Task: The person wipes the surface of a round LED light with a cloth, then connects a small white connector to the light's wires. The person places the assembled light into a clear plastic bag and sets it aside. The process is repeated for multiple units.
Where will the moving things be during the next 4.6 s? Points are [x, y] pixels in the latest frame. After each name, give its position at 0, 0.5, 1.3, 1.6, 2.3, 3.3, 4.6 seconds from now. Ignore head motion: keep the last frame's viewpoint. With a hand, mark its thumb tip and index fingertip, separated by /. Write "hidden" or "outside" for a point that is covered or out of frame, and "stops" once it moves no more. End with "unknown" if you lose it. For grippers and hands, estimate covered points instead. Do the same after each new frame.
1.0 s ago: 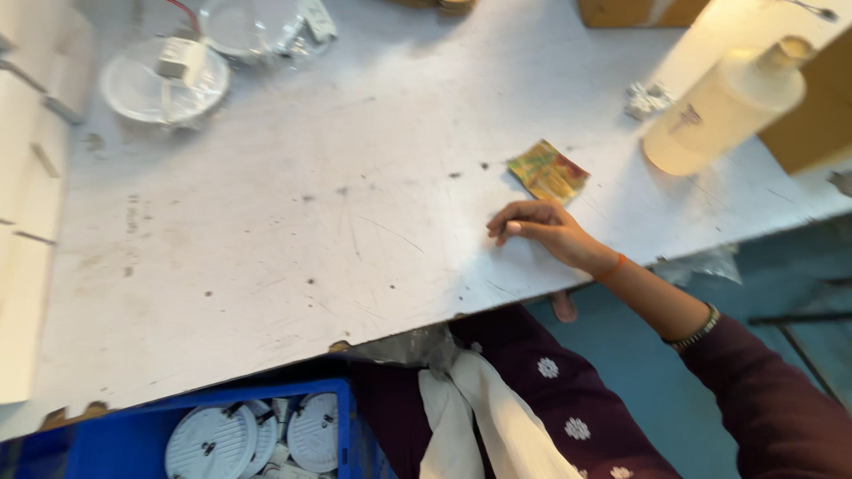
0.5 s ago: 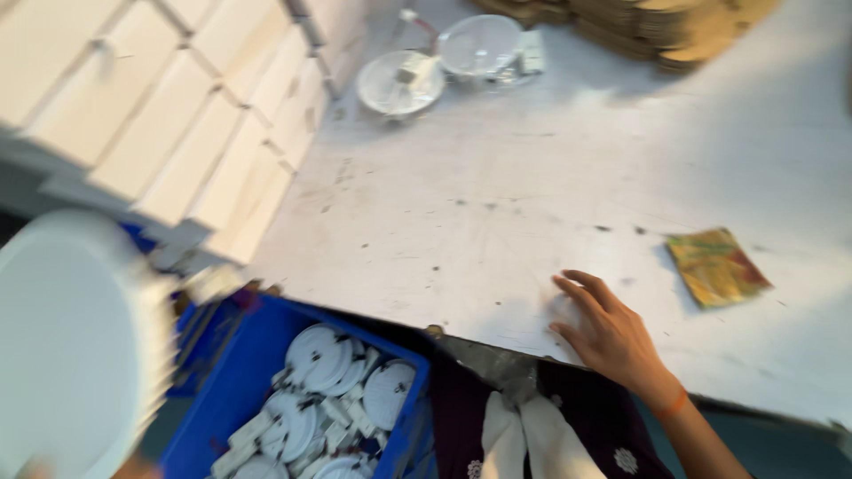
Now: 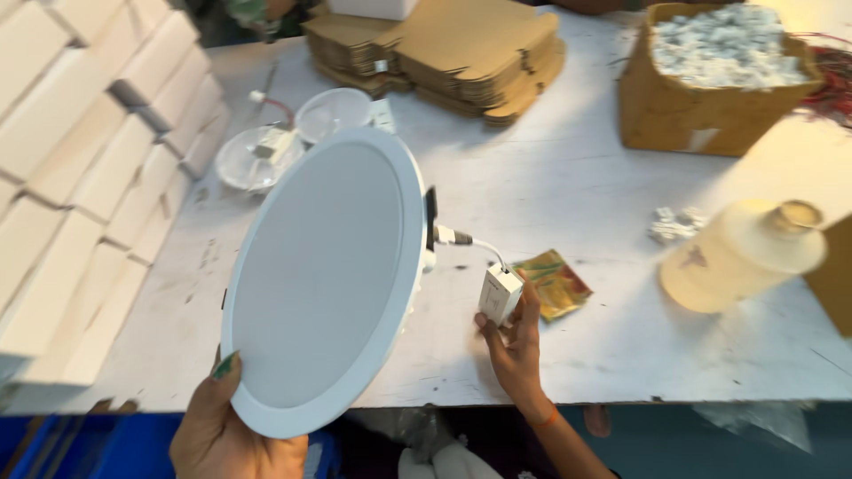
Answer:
round white LED light with wired driver: [325, 279] [298, 289] [290, 303] [290, 303] [289, 301] [284, 301] [281, 299]
left hand: [231, 365]/[262, 312] [267, 330]/[268, 320] [467, 367]/[484, 339] [470, 342]/[497, 317] [486, 331]/[490, 320] [496, 327]/[491, 321] [477, 324]/[477, 317]
right hand: [474, 320]/[511, 278] [494, 345]/[485, 313] [504, 344]/[497, 336] [516, 350]/[499, 348] [509, 341]/[507, 324] [634, 247]/[631, 242] [494, 317]/[489, 316]

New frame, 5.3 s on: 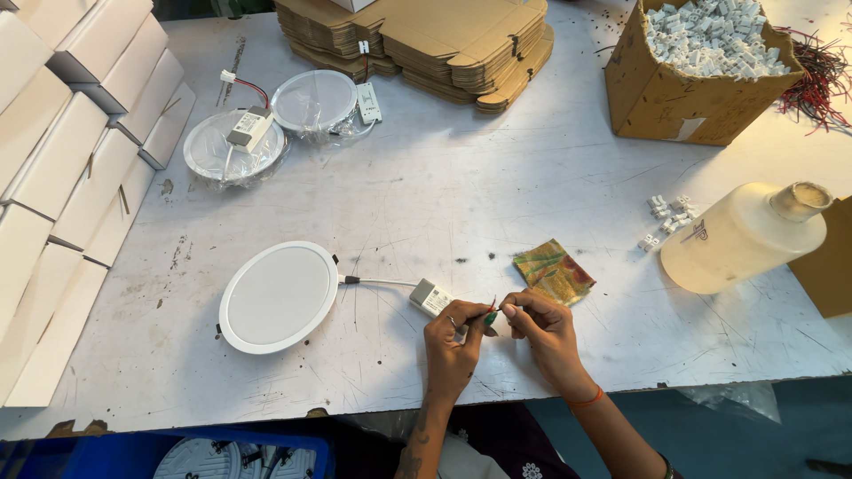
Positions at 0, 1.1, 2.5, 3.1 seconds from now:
left hand: [488, 315]/[490, 309] [486, 320]/[487, 317] [485, 318]/[485, 316] [468, 311]/[462, 294]
right hand: [508, 309]/[500, 311] [514, 310]/[500, 302] [501, 326]/[499, 312] [514, 312]/[504, 300]

